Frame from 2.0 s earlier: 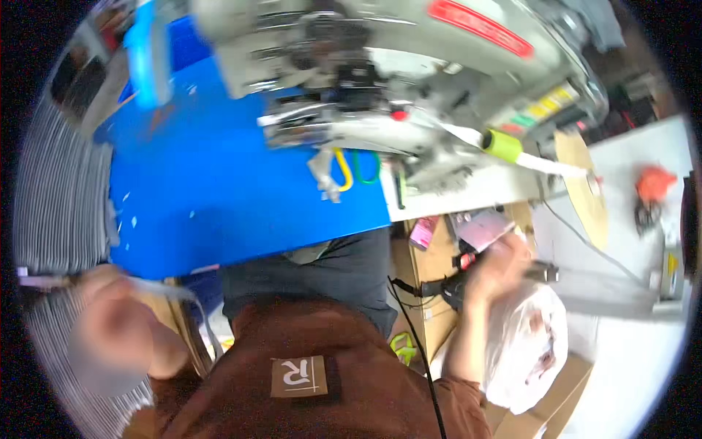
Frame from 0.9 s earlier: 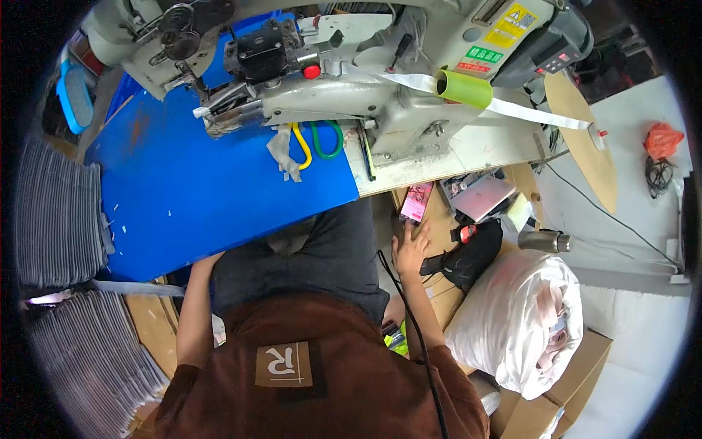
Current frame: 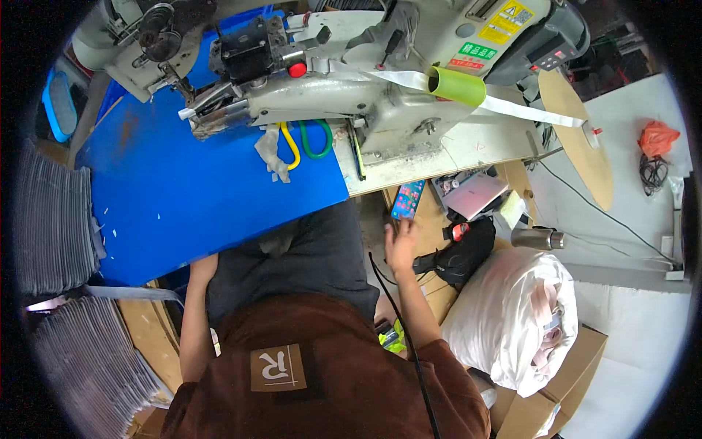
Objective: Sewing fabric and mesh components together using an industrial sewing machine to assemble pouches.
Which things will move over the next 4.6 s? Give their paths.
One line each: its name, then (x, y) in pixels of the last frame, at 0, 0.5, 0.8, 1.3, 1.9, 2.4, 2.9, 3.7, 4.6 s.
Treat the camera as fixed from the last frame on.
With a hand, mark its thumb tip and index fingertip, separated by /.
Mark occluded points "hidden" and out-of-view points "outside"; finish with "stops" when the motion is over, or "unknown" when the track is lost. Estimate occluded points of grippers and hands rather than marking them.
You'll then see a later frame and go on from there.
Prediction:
left hand: (215, 243)/(213, 237) (233, 253)/(224, 266) (237, 256)/(226, 266) (241, 253)/(231, 262) (230, 253)/(226, 255) (257, 273)/(259, 253) (281, 276)/(289, 258) (340, 305)/(346, 236) (82, 292)/(96, 273)
right hand: (385, 227)/(398, 215) (396, 201)/(413, 189) (397, 203)/(413, 191) (399, 205)/(417, 194) (399, 202)/(417, 192) (335, 235)/(351, 238) (518, 282)/(544, 271) unknown

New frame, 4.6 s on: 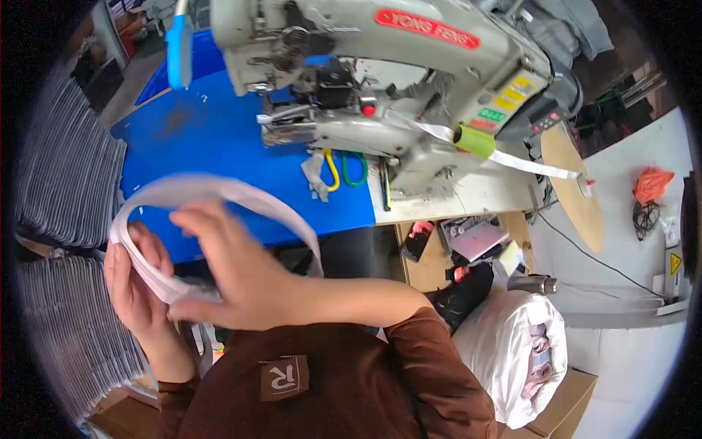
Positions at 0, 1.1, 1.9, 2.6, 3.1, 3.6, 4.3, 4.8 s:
pale pink zipper loop: (208, 209) (229, 196) (229, 186) (229, 186) (229, 186) (229, 186) (229, 186) (199, 138)
grey fabric panel with mesh pocket: hidden hidden hidden hidden hidden (57, 138) (198, 248) (224, 251)
left hand: (115, 245)/(137, 232) (232, 148)/(230, 139) (271, 129)/(266, 126) unknown
right hand: (182, 308)/(176, 218) (290, 195)/(293, 195) (326, 168)/(333, 161) (247, 195)/(252, 187) (262, 202)/(267, 193) (203, 263)/(188, 184) (229, 229)/(224, 223) (272, 171)/(279, 163)

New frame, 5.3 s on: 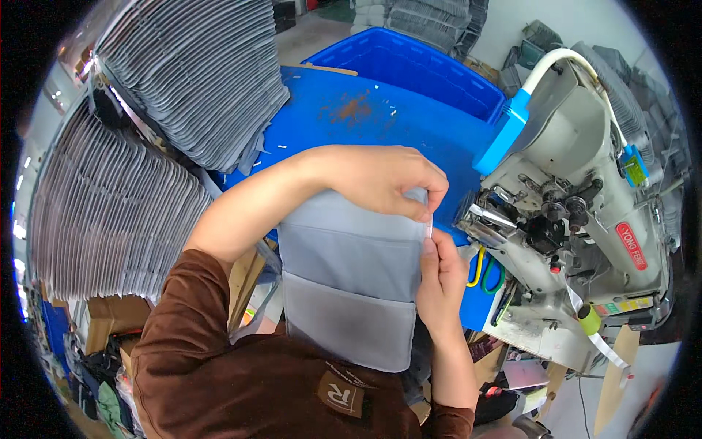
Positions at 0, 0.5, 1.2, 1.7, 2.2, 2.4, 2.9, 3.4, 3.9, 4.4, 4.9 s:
pale pink zipper loop: (429, 228) hidden hidden hidden hidden hidden hidden hidden hidden hidden (426, 298)
grey fabric panel with mesh pocket: (351, 274) (362, 264) (378, 252) (386, 251) (385, 233) (393, 226) (411, 234) (398, 223) (393, 216) (393, 203) (399, 183)
blue gooseneck lamp: (502, 134) (502, 134) (502, 134) (502, 134) (502, 134) (502, 134) (496, 118) (488, 113) stops
left hand: (424, 221)/(425, 211) (432, 226)/(429, 214) (452, 210)/(449, 201) (460, 188)/(461, 183) (471, 170)/(479, 163) (472, 162)/(472, 151) (481, 115)/(492, 102) (483, 141)/(477, 55) (414, 313)/(442, 289) (412, 304)/(448, 286) (421, 275)/(456, 261)
right hand: (425, 243)/(420, 233) (422, 249)/(422, 234) (440, 260)/(436, 256) (463, 247)/(451, 252) (475, 226)/(457, 229) (475, 229)/(460, 229) (468, 211)/(455, 223) (468, 219)/(456, 219) (475, 247)/(459, 238) (456, 266)/(450, 254) (456, 257)/(458, 241)

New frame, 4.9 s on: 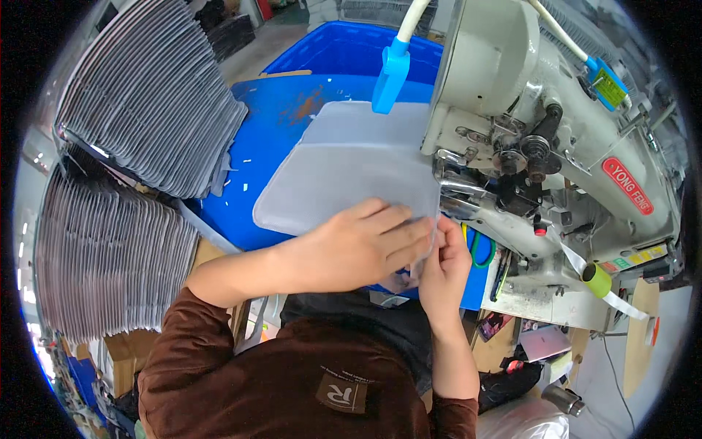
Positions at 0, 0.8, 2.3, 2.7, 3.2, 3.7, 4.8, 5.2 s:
pale pink zipper loop: (404, 280) (402, 264) (350, 139) (410, 276) (414, 237) (443, 204) hidden hidden
grey fabric panel with mesh pocket: (351, 170) (362, 155) (358, 215) (341, 168) (357, 153) (333, 193) (341, 229) (336, 206)
left hand: (389, 257)/(423, 236) (396, 208)/(429, 196) (388, 298)/(413, 271) (388, 248)/(417, 227) (385, 200)/(412, 185) (410, 233)/(428, 198) (369, 350)/(389, 316) (373, 310)/(398, 276)
right hand: (429, 232)/(427, 215) (430, 213)/(429, 204) (435, 233)/(428, 219) (432, 235)/(429, 211) (435, 221)/(433, 200) (439, 221)/(440, 203) (438, 234)/(431, 212) (430, 245)/(428, 217)

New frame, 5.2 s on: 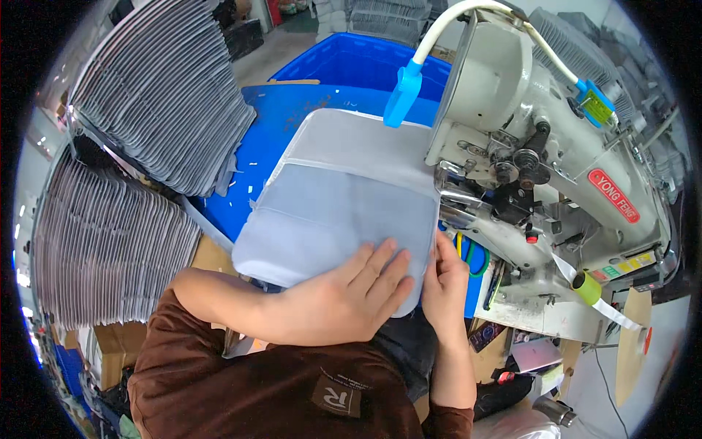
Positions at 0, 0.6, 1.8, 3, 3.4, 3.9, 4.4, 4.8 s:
pale pink zipper loop: hidden (416, 265) (427, 225) hidden (437, 249) (403, 250) (430, 240) (437, 223)
grey fabric panel with mesh pocket: (342, 209) (360, 188) (369, 165) (361, 217) (367, 222) (379, 209) (361, 221) (358, 222)
left hand: (373, 309)/(398, 277) (384, 252)/(414, 231) (385, 210)/(415, 189) (430, 251)/(431, 235) (413, 306)/(422, 265) (367, 266)/(371, 235) (386, 278)/(393, 253) (398, 288)/(418, 257)
right hand: (429, 251)/(428, 224) (424, 255)/(430, 225) (434, 227)/(433, 211) (426, 243)/(426, 233) (429, 282)/(426, 261) (362, 280)/(383, 256) (422, 240)/(436, 225) (433, 251)/(434, 229)

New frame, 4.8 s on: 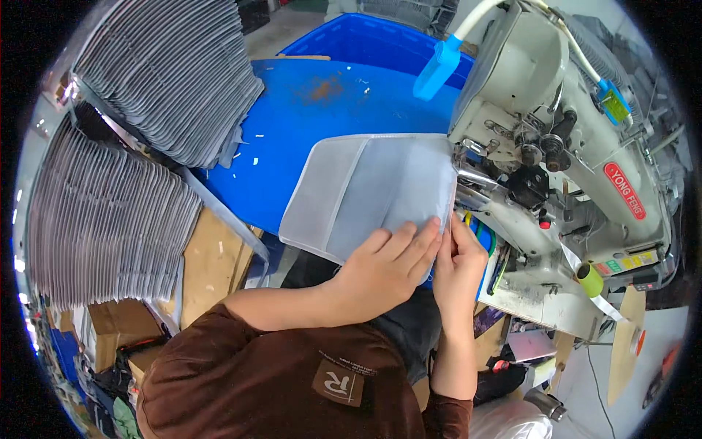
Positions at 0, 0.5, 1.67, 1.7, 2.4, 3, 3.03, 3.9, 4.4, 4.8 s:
grey fabric panel with mesh pocket: (371, 198) (370, 195) (384, 162) (383, 163) (388, 145) (371, 159) (371, 161) (386, 214) (376, 220) (364, 217)
left hand: (409, 267)/(432, 236) (416, 267)/(431, 238) (397, 221)/(429, 203) (397, 221)/(430, 203) (404, 191)/(434, 174) (421, 201)/(440, 175) (423, 202)/(441, 175) (425, 337)/(425, 318) (421, 362)/(426, 339) (303, 218)/(308, 191)
right hand: (445, 231)/(447, 209) (437, 231)/(440, 205) (432, 214)/(442, 206) (432, 213)/(442, 205) (441, 201)/(444, 196) (449, 191)/(450, 198) (450, 190)/(450, 198) (452, 200)/(454, 193) (448, 206)/(439, 207) (456, 196)/(443, 193)

